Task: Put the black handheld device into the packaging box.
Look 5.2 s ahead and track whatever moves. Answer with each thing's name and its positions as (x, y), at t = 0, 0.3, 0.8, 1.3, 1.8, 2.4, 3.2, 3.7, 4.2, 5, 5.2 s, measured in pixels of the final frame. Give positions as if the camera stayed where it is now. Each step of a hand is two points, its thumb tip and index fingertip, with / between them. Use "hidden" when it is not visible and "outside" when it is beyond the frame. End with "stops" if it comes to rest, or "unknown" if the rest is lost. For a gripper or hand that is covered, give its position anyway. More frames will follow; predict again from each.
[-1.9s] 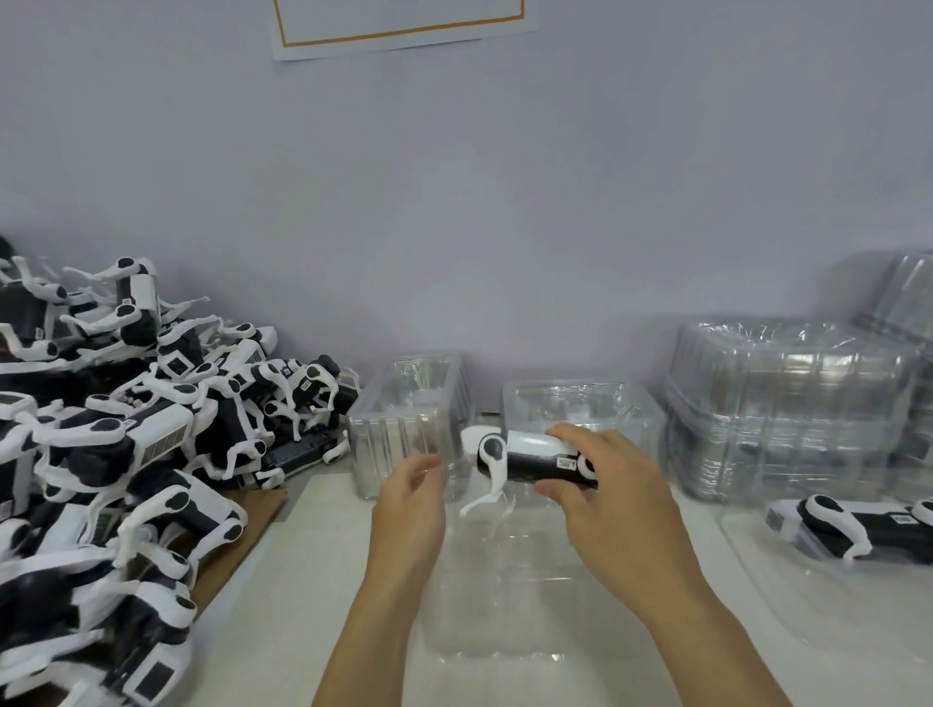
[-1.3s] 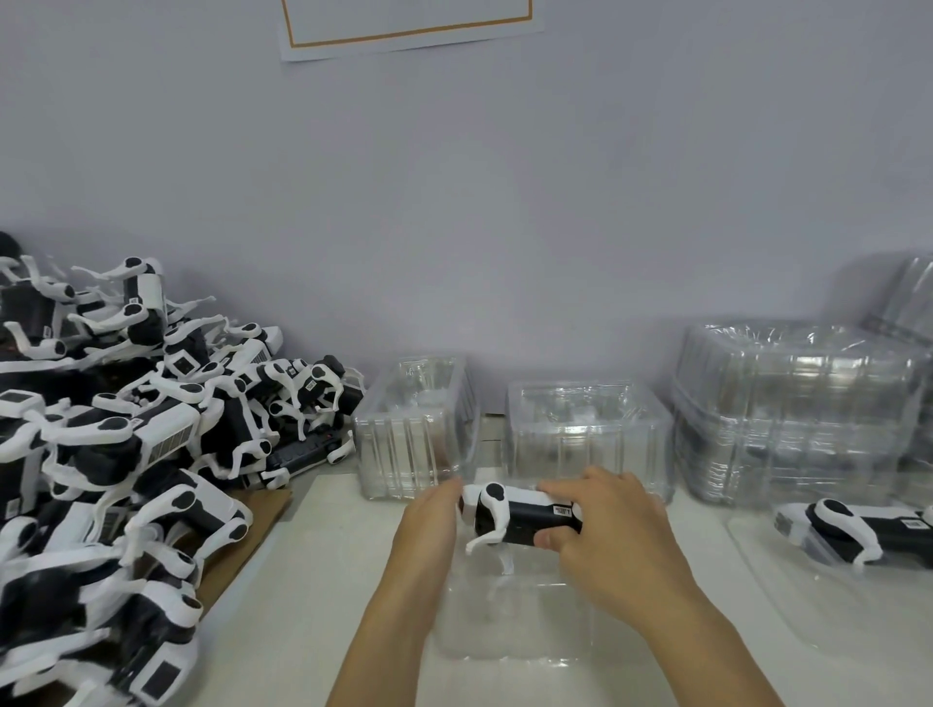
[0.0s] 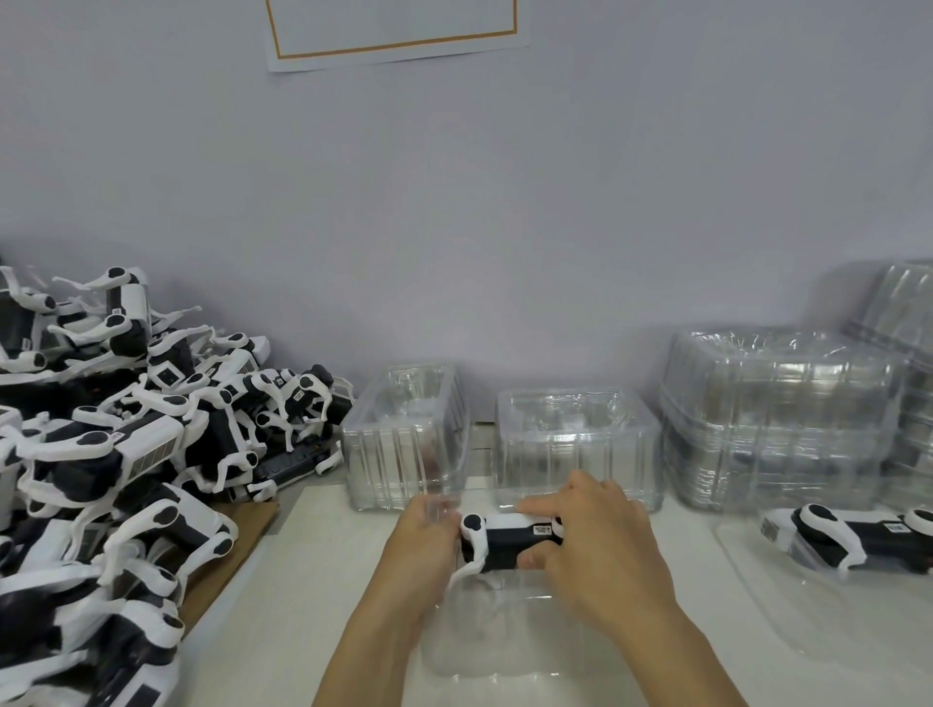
black and white robot dog toy: (522, 541) (521, 542) (514, 546) (499, 547) (493, 551) (523, 544) (525, 540) (523, 542) (522, 544) (509, 545) (514, 549)
left hand: (453, 507)/(461, 494) (456, 526)/(465, 494) (458, 536)/(468, 496) (459, 535)/(465, 494) (454, 529)/(461, 491) (467, 500)/(455, 492) (472, 494)/(449, 485) (473, 495)/(451, 485) (474, 494)/(451, 485) (460, 497)/(461, 495) (458, 497)/(459, 495)
right hand: (509, 539)/(507, 485) (511, 538)/(507, 485) (466, 511)/(470, 494) (470, 544)/(478, 557) (473, 543)/(463, 556) (554, 495)/(538, 471) (564, 514)/(577, 533) (545, 513)/(544, 501) (557, 523)/(543, 507) (493, 521)/(461, 522) (527, 503)/(486, 496)

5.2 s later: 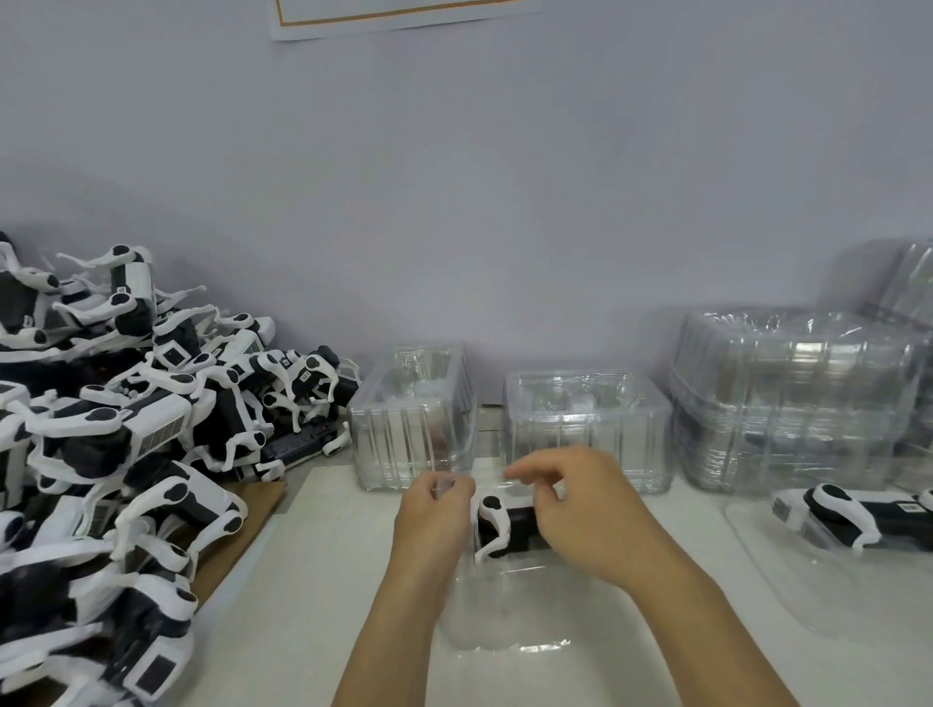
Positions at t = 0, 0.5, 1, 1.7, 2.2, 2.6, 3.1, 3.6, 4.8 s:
left hand: (467, 476)/(469, 474) (463, 479)/(469, 480) (457, 485)/(463, 481) (460, 486)/(465, 489) (463, 482)/(468, 475) (463, 483)/(468, 479) (467, 482)/(471, 475) (492, 472)/(463, 463) (602, 571)/(555, 494)
right hand: (538, 482)/(497, 475) (578, 524)/(545, 535) (569, 517)/(506, 532) (567, 521)/(510, 540) (537, 491)/(494, 478) (532, 512)/(493, 490) (522, 508)/(523, 478) (524, 513)/(512, 481) (587, 473)/(569, 448)

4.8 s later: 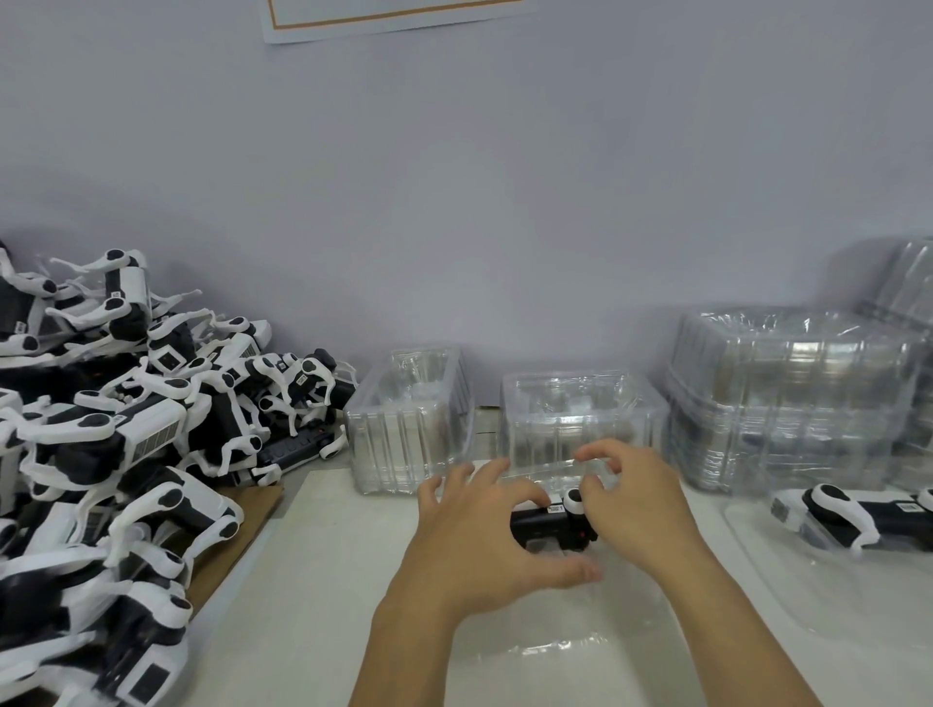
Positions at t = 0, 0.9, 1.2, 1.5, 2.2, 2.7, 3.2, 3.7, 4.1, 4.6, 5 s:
black and white robot dog toy: (539, 525) (504, 428) (451, 380) (441, 384) (444, 388) (455, 392) (509, 411) (520, 420) (517, 417) (465, 391) (449, 386)
clear plastic packaging tray: (548, 576) (540, 445) (427, 392) (423, 399) (425, 403) (434, 405) (484, 418) (497, 428) (493, 425) (447, 406) (424, 399)
left hand: (599, 574)/(552, 496) (534, 449)/(508, 415) (382, 380)/(443, 382) (365, 387)/(447, 387) (373, 397)/(459, 393) (377, 396)/(453, 398) (432, 394)/(483, 402) (447, 404)/(496, 412) (445, 397)/(493, 402) (374, 396)/(464, 395) (360, 397)/(461, 392)
right hand: (584, 475)/(566, 450) (662, 406)/(645, 395) (506, 437)/(500, 418) (479, 434)/(479, 398) (477, 447)/(472, 409) (485, 455)/(483, 428) (531, 383)/(530, 342) (540, 384)/(536, 353) (537, 381)/(535, 343) (500, 420)/(495, 369) (476, 449)/(473, 400)

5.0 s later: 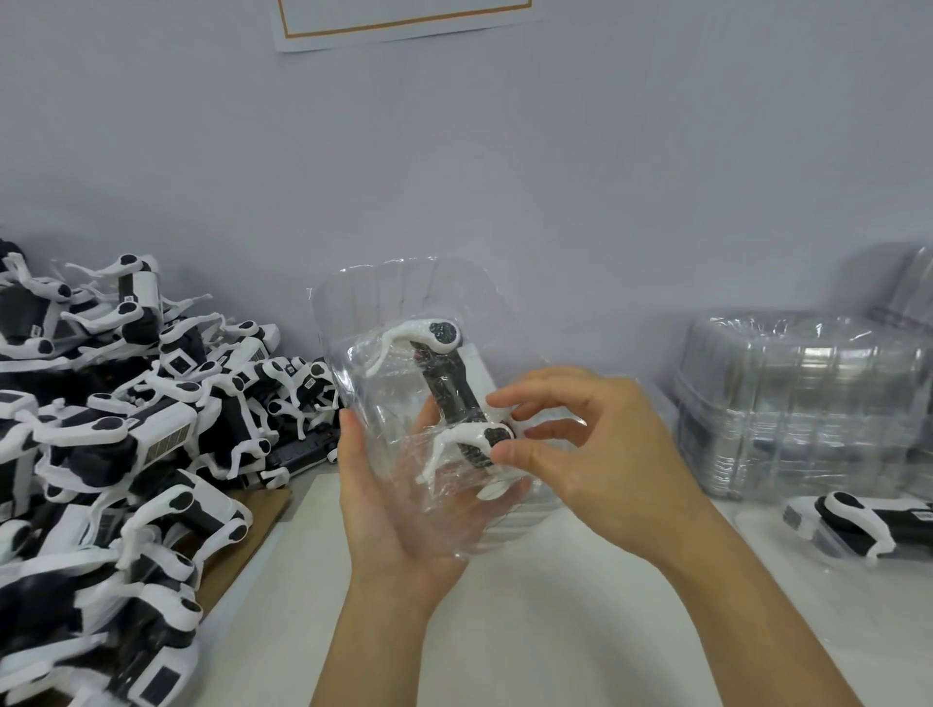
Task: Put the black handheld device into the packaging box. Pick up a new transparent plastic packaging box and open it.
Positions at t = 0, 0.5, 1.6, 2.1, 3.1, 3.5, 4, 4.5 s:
black and white robot dog toy: (458, 391) (459, 390) (500, 411) (551, 485) (587, 541) (687, 542) (885, 541) (885, 541)
clear plastic packaging tray: (433, 404) (433, 403) (487, 413) (565, 518) (593, 584) (706, 582) (865, 580) (865, 580)
left hand: (370, 401)/(470, 396) (371, 403)/(471, 396) (457, 395)/(492, 399) (599, 558)/(549, 471) (504, 469)/(482, 492) (475, 460)/(530, 501) (484, 479)/(510, 490) (495, 483)/(514, 489)
right hand: (485, 454)/(483, 406) (487, 456)/(484, 423) (589, 348)/(545, 346) (603, 393)/(604, 425) (557, 442)/(552, 418) (500, 485)/(492, 470) (587, 484)/(589, 480) (654, 454)/(653, 410)

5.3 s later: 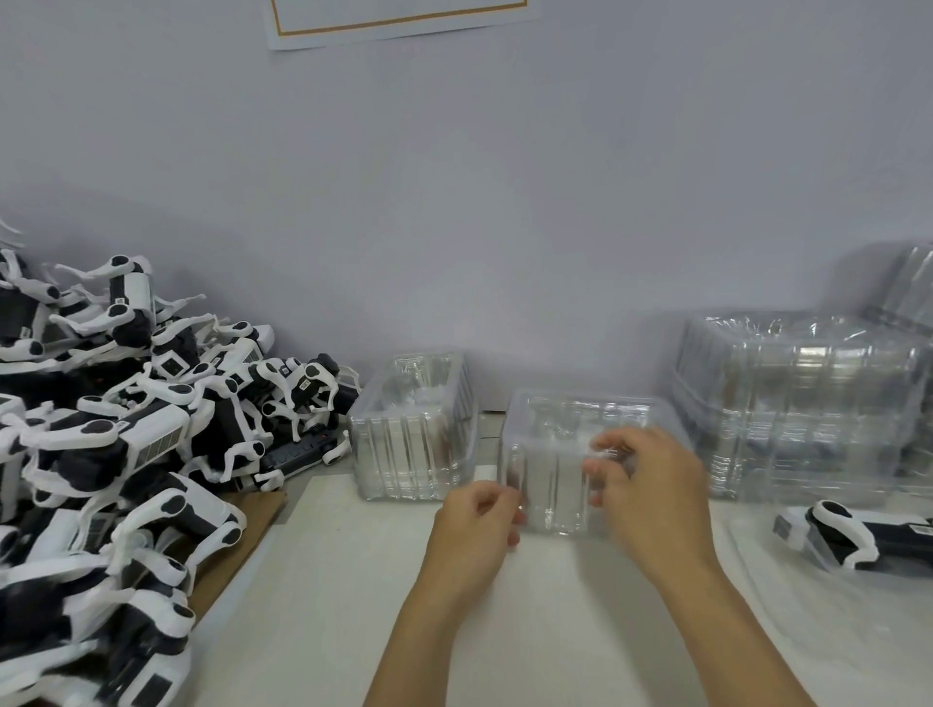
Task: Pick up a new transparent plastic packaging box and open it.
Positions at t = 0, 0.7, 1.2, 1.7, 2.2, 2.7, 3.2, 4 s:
stack of clear plastic trays: (590, 461) (517, 435) (515, 436) (511, 436) (503, 430) (564, 463) (579, 446) (579, 446)
clear plastic packaging tray: hidden hidden hidden hidden (648, 283) (616, 283) (552, 297) (515, 361)
left hand: (512, 489)/(530, 505) (514, 438)/(519, 430) (495, 445)/(509, 444) (490, 445)/(499, 437) (474, 452)/(483, 438) (531, 487)/(551, 522) (623, 534)/(637, 500) (474, 403)/(432, 381)
right hand: (594, 459)/(587, 448) (563, 414)/(568, 422) (562, 415)/(556, 422) (568, 408)/(561, 415) (685, 317)/(672, 316) (654, 333)/(641, 322) (604, 359)/(605, 338) (561, 425)/(526, 395)

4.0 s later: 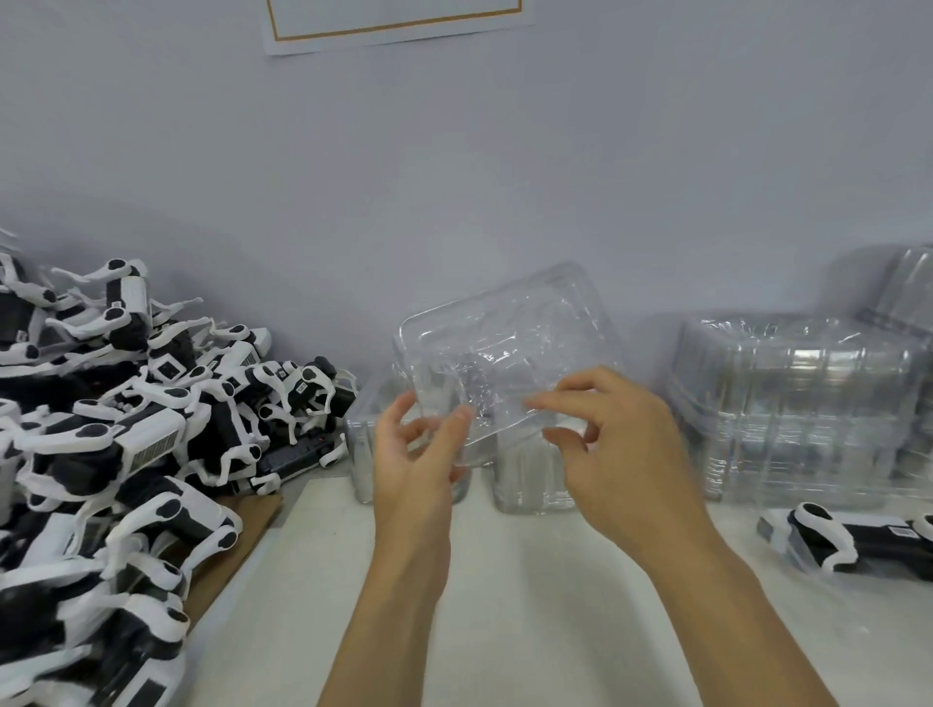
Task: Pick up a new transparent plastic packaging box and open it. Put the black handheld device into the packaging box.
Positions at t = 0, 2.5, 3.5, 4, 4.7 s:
clear plastic packaging tray: (510, 364) (529, 602) stops
black and white robot dog toy: (184, 516) (258, 473) (318, 463) (494, 402) (517, 453)
left hand: (470, 406)/(427, 384) (264, 490)/(265, 494) (280, 484)/(293, 463) (496, 430)/(428, 363) (437, 413)/(452, 390)
right hand: (556, 428)/(521, 398) (549, 491)/(576, 476) (549, 483)/(572, 462) (497, 401)/(483, 436) (525, 459)/(507, 443)

